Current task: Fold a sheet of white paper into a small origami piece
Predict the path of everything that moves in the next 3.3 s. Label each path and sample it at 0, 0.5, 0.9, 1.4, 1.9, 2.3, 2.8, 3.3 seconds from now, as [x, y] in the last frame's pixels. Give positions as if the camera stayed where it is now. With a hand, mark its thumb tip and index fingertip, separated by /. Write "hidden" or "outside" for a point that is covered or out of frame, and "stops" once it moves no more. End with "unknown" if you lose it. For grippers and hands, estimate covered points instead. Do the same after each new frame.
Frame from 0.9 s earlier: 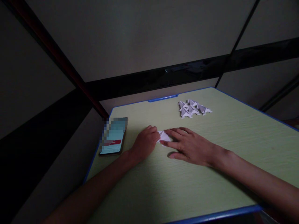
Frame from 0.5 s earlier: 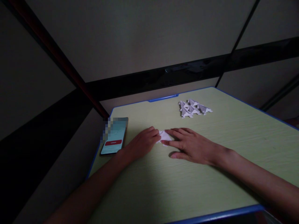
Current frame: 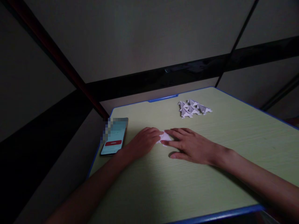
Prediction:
left hand: [159, 141]/[162, 138] [158, 141]/[164, 135] [159, 140]/[165, 137] [158, 141]/[163, 137] [159, 141]/[161, 140] [156, 143]/[162, 143] [153, 143]/[162, 143] unknown

